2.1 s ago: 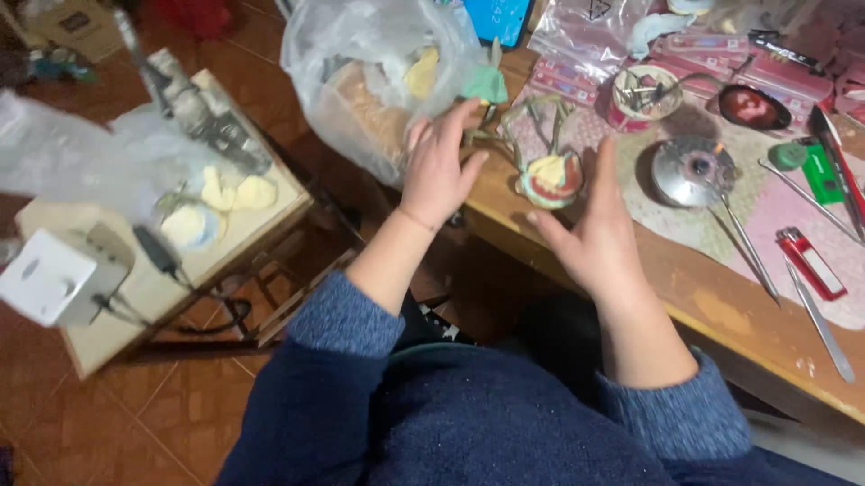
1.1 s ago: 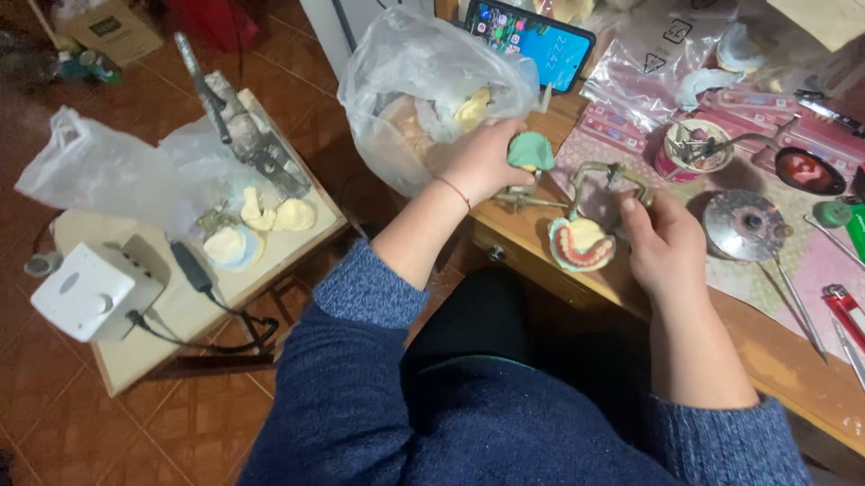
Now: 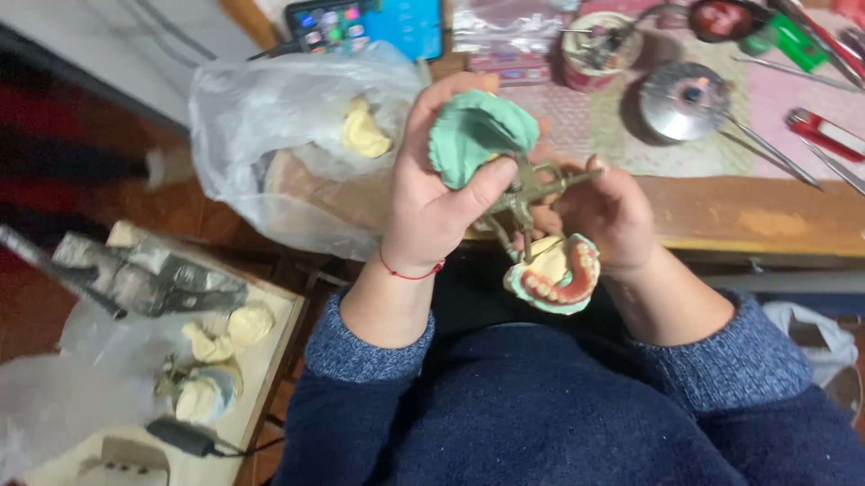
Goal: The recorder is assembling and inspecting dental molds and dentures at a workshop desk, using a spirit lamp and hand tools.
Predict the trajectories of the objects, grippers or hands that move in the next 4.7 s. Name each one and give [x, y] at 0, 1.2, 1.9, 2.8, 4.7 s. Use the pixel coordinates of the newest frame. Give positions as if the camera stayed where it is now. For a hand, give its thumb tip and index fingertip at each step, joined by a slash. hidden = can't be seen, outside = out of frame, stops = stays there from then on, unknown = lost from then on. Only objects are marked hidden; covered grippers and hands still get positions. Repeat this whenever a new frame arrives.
metal articulator with green cast and denture: [524, 203] [686, 279] [764, 326] outside hidden
left hand: [505, 160]/[476, 93] [663, 366]/[712, 203] [706, 399]/[863, 323] outside [489, 267]/[495, 251]
right hand: [601, 163]/[548, 191] [721, 199]/[649, 224] [857, 239]/[716, 232] outside outside

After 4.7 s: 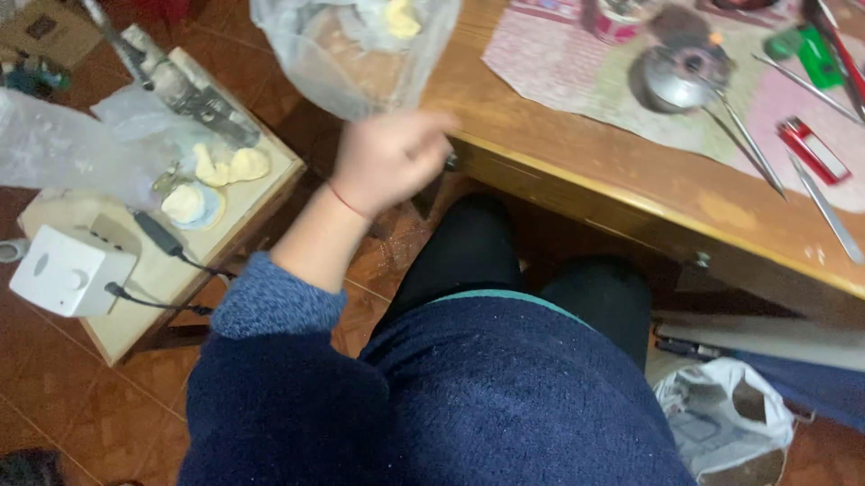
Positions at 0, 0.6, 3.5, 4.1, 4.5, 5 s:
translucent plastic bag of plaster casts: [358, 47] [355, 13] hidden hidden hidden hidden
left hand: [438, 139]/[447, 123] [310, 11]/outside [564, 277]/[595, 270] [544, 257]/[572, 247] [528, 240]/[554, 228] [536, 236]/[561, 226]
right hand: [828, 429]/[837, 416] [431, 86]/[405, 26] unknown

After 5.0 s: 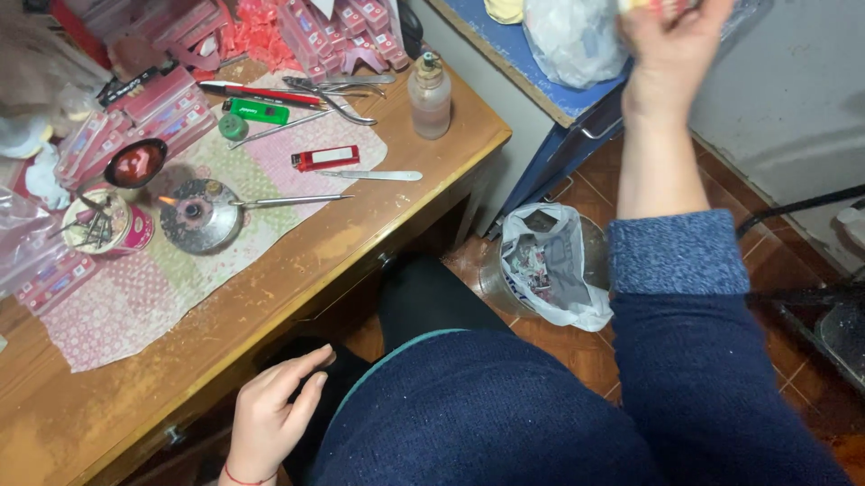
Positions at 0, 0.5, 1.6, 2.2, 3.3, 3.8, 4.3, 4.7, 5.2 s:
white articulator with yellow casts and pink dentures: [655, 8] [347, 275] [43, 363] [63, 371] [39, 380] [54, 366] [79, 364] stops
left hand: [322, 377]/[324, 351] [280, 377]/[267, 365] outside [3, 386]/outside [26, 378]/outside [72, 374]/outside [117, 383]/[61, 357] [113, 378]/[68, 345] [167, 366]/[29, 348]
right hand: [639, 22]/outside [380, 313]/[350, 231] [123, 369]/[67, 268] [160, 374]/[74, 308] [160, 399]/[37, 315] [160, 383]/[66, 290] [154, 372]/[64, 278] [145, 377]/[44, 280] [136, 386]/[68, 264]

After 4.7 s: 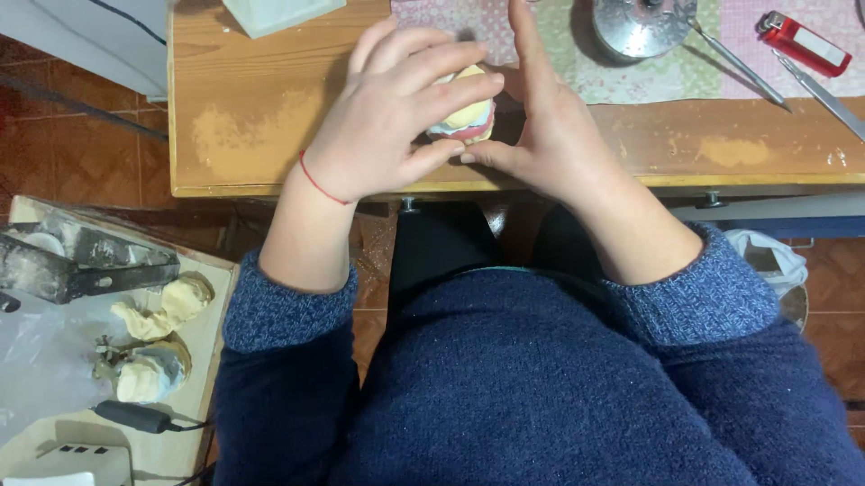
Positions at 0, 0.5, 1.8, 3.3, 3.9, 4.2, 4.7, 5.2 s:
white articulator with yellow casts and pink dentures: [464, 105] [468, 112] [472, 153] [481, 168] [480, 160] [482, 162] [472, 154] [467, 148]
left hand: [457, 141]/[488, 87] [486, 164]/[472, 65] [516, 187]/[464, 103] [508, 203]/[474, 125] [507, 216]/[439, 102] [514, 223]/[442, 106] [504, 197]/[443, 104] [491, 191]/[432, 100]
right hand: [463, 158]/[529, 1] [468, 164]/[567, 3] [490, 199]/[570, 56] [510, 235]/[578, 100] [508, 220]/[624, 137] [506, 223]/[623, 156] [511, 201]/[538, 162] [503, 179]/[521, 162]

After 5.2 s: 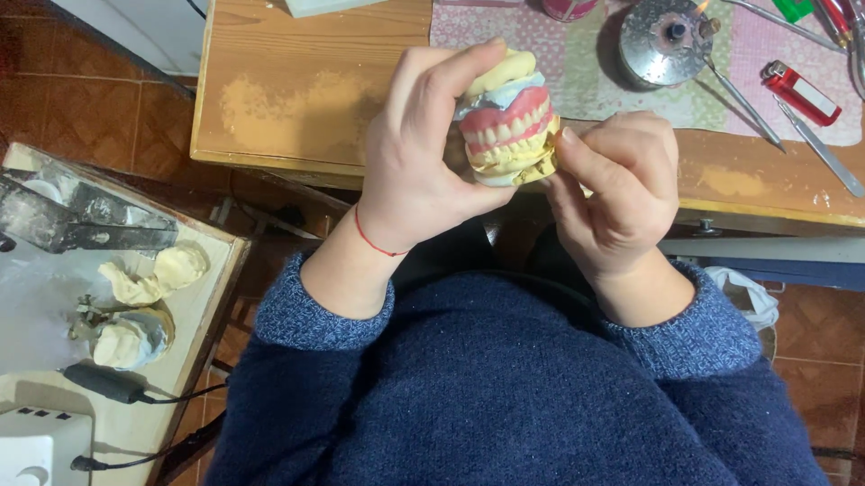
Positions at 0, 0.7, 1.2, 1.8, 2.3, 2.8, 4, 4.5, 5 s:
white articulator with yellow casts and pink dentures: [508, 121] [514, 117] [520, 123] [524, 128] [520, 123] [457, 107] [528, 77] [543, 74] [544, 87]
left hand: [524, 169]/[491, 62] [519, 162]/[510, 46] [536, 160]/[519, 61] [531, 161]/[533, 75] [551, 148]/[538, 65] [494, 140]/[468, 27] [558, 108]/outside [555, 114]/outside [525, 105]/[560, 28]
right hand: [536, 159]/[559, 140] [532, 157]/[581, 125] [526, 160]/[553, 152] [524, 165]/[563, 160] [529, 165]/[538, 154] [725, 125]/[763, 140] unknown

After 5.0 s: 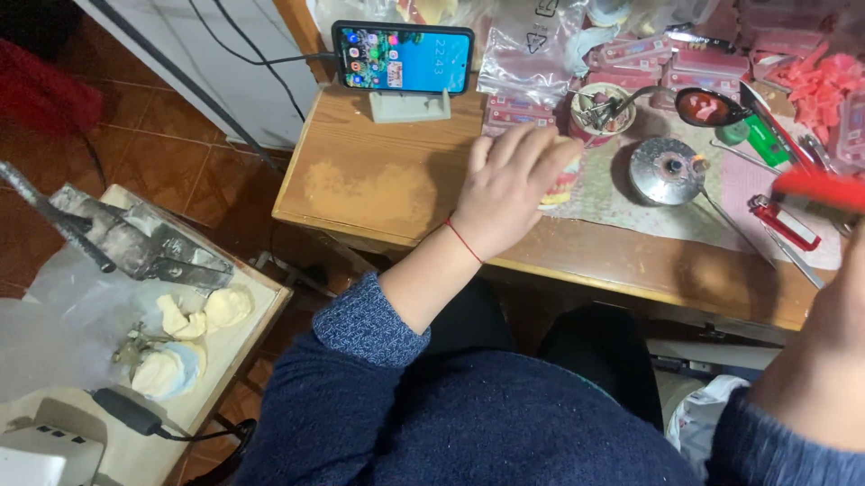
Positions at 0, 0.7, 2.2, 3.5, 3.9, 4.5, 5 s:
white articulator with yellow casts and pink dentures: [557, 178] [527, 165] stops
red and black glue box: hidden [605, 255] [552, 269] [433, 146] stops
small glue tube with nozzle: hidden hidden hidden [658, 273] [661, 247] [656, 245] [646, 232]
metal pliers with curved handles: [819, 155] [819, 155] [819, 155] [819, 155] [819, 155] [822, 155] outside
left hand: [541, 190]/[572, 137] [580, 304]/[610, 205] [564, 281]/[564, 260] [661, 284]/[652, 266] [658, 256]/[644, 258] [648, 256]/[639, 256] [639, 245]/[631, 237]

